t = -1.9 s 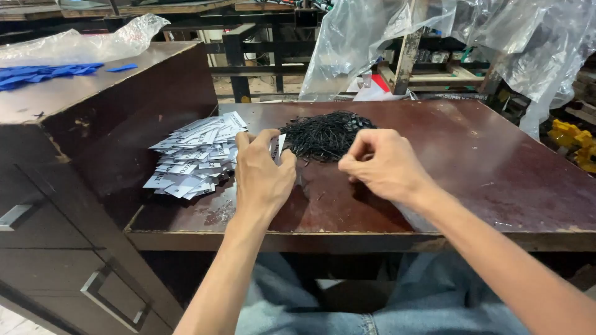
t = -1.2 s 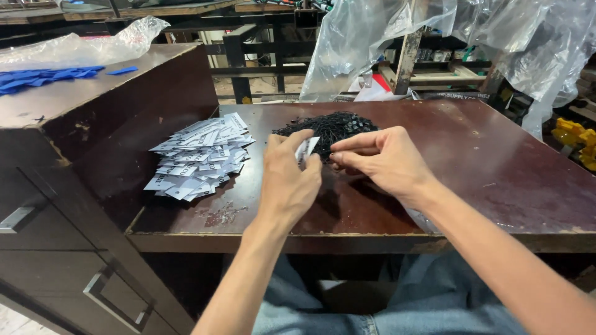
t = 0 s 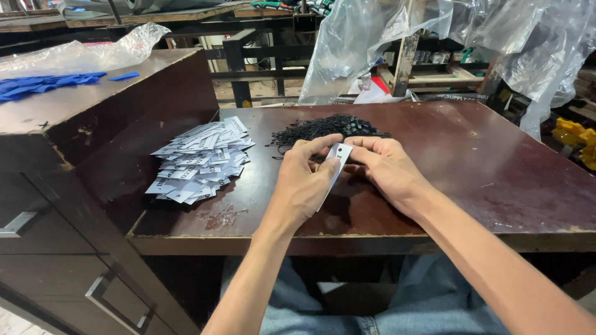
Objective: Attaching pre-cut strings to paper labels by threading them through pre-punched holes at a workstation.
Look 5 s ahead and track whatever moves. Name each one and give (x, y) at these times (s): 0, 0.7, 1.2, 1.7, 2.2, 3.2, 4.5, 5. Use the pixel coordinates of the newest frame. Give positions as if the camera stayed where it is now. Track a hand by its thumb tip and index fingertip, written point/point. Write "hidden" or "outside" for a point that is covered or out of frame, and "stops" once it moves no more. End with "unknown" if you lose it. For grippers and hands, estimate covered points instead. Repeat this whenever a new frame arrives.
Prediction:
white printed paper label: (333, 169) (345, 180) (341, 183) (341, 183) (339, 184) (344, 178) (350, 188) (323, 180)
left hand: (335, 163)/(341, 138) (342, 151)/(342, 142) (341, 157)/(339, 151) (336, 153)/(336, 149) (340, 153)/(338, 145) (341, 150)/(340, 144) (337, 147)/(338, 141) (325, 167)/(321, 143)
right hand: (340, 148)/(329, 147) (347, 149)/(333, 149) (349, 147)/(337, 149) (343, 150)/(335, 154) (341, 152)/(335, 158) (339, 150)/(332, 162) (330, 159)/(329, 147) (352, 139)/(351, 134)

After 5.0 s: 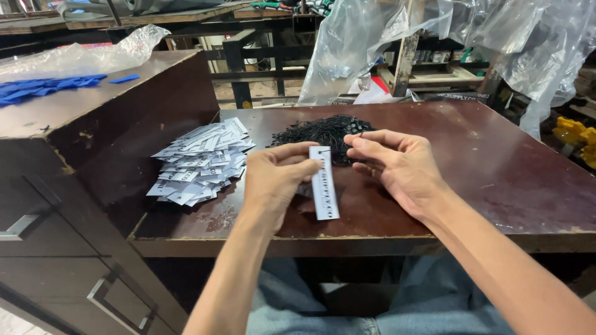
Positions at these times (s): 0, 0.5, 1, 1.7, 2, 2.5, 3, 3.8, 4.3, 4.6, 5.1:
white printed paper label: (324, 182) (285, 175) (268, 169) (322, 146) (431, 121) (485, 130) (479, 139) stops
thin black string: (350, 140) (347, 152) (361, 152) (316, 115) (406, 119) (497, 123) (494, 132) stops
left hand: (326, 169)/(321, 144) (283, 158)/(284, 144) (265, 153)/(265, 141) (320, 125)/(313, 123) (307, 145)/(307, 149) (301, 157)/(305, 161) (303, 160)/(309, 164) (212, 121)/(202, 114) (213, 118)/(218, 122) (204, 118)/(211, 124) (195, 120)/(205, 124)
right hand: (353, 141)/(351, 136) (347, 159)/(346, 155) (362, 160)/(360, 156) (326, 175)/(321, 179) (442, 146)/(439, 141) (490, 141)/(496, 151) (392, 162)/(395, 168) (374, 150)/(373, 150) (377, 150)/(375, 153) (378, 151)/(376, 155) (313, 159)/(309, 159)

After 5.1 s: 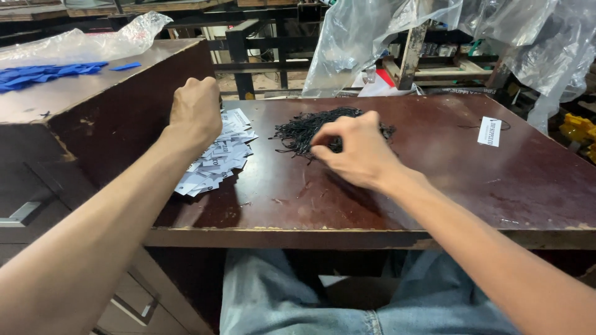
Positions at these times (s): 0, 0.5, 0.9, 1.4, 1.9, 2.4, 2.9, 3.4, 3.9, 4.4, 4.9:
thin black string: hidden hidden (317, 131) (334, 140) (331, 143) (330, 143) (330, 143) (330, 143) (331, 143) (330, 144) (330, 139)
left hand: (198, 109)/(208, 113) (204, 117)/(212, 120) (205, 118)/(208, 122) (214, 116)/(228, 120) (287, 146)/(279, 145) (277, 140)/(272, 120) (204, 118)/(212, 125) (203, 118)/(211, 120) (226, 141)/(216, 125) (256, 116)/(212, 98) (310, 126)/(302, 124)
right hand: (318, 149)/(314, 150) (290, 149)/(295, 150) (312, 124)/(316, 129) (333, 142)/(337, 129) (332, 145)/(327, 137) (331, 147)/(327, 139) (332, 148)/(328, 140) (332, 148)/(328, 140) (331, 148)/(328, 140) (331, 148)/(328, 141) (332, 140)/(328, 137)

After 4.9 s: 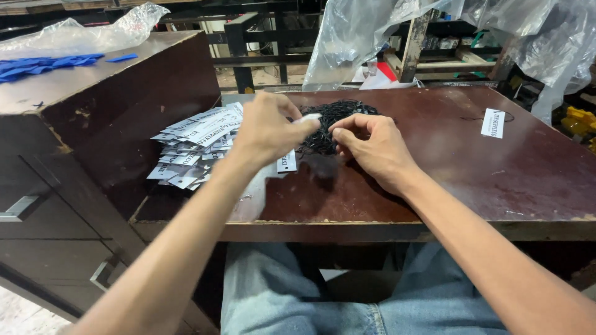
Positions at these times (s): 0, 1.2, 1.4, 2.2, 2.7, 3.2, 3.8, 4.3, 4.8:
white printed paper label: (307, 120) (324, 133) (324, 133) (325, 137) (324, 143) (309, 124) (299, 100) (280, 94) (271, 113)
thin black string: (332, 133) hidden hidden hidden (339, 121) (330, 119) (322, 107) (314, 108) (322, 107)
left hand: (311, 119)/(302, 118) (342, 134)/(324, 124) (341, 137)/(325, 121) (341, 148)/(333, 124) (331, 141)/(326, 116) (311, 119)/(312, 120) (300, 92)/(301, 95) (281, 89)/(281, 91) (277, 102)/(277, 104)
right hand: (333, 134)/(329, 131) (341, 125)/(334, 128) (341, 125)/(334, 129) (332, 132)/(335, 133) (341, 121)/(335, 122) (339, 123)/(337, 118) (335, 129)/(332, 125) (337, 128)/(333, 124) (360, 124)/(355, 119)

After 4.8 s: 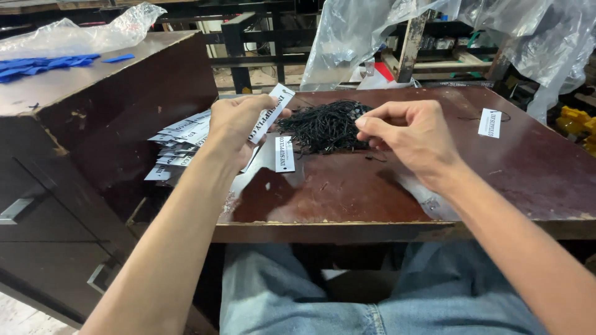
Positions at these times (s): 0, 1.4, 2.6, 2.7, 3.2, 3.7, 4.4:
white printed paper label: (285, 154) (285, 154) (285, 154) (285, 151) (276, 144) (275, 139) (275, 139)
white printed paper label: (270, 114) (365, 100) (505, 120) stops
thin black string: (321, 107) (347, 78) hidden hidden hidden hidden hidden
left hand: (275, 102)/(275, 104) (355, 93)/(346, 97) (283, 147)/(282, 149) (290, 156)/(284, 155) (274, 153)/(280, 148) (260, 134)/(263, 136) (197, 107)/(202, 119)
right hand: (359, 124)/(354, 120) (384, 129)/(381, 130) (389, 145)/(387, 143) (352, 148)/(348, 144) (306, 152)/(309, 154) (303, 160)/(308, 163) (315, 163)/(308, 161)

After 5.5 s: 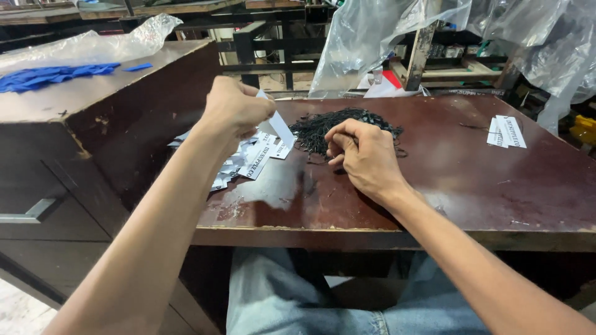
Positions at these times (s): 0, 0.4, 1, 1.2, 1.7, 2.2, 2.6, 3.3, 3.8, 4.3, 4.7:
white printed paper label: (277, 120) (268, 146) (306, 161) (306, 166) (318, 160) (320, 161) (323, 165) (329, 152) (328, 149) (333, 153) (312, 138)
thin black string: (332, 141) (333, 137) (332, 135) (331, 135) (332, 132) (338, 131) (337, 134) (334, 140) (335, 134) (336, 129) (337, 124)
left hand: (270, 115)/(271, 103) (275, 125)/(274, 117) (323, 146)/(320, 141) (320, 146)/(325, 143) (329, 137)/(336, 137) (339, 147)/(328, 136) (343, 153)/(329, 135) (341, 149)/(336, 134) (335, 159)/(328, 154) (338, 166)/(326, 175) (313, 156)/(308, 142)
right hand: (335, 135)/(323, 143) (337, 132)/(326, 132) (335, 138)/(336, 125) (335, 137)/(339, 125) (337, 133)/(341, 122) (337, 134)/(342, 124) (333, 139)/(341, 126) (331, 141)/(339, 130) (334, 135)/(331, 128) (335, 137)/(331, 134) (358, 121)/(349, 123)

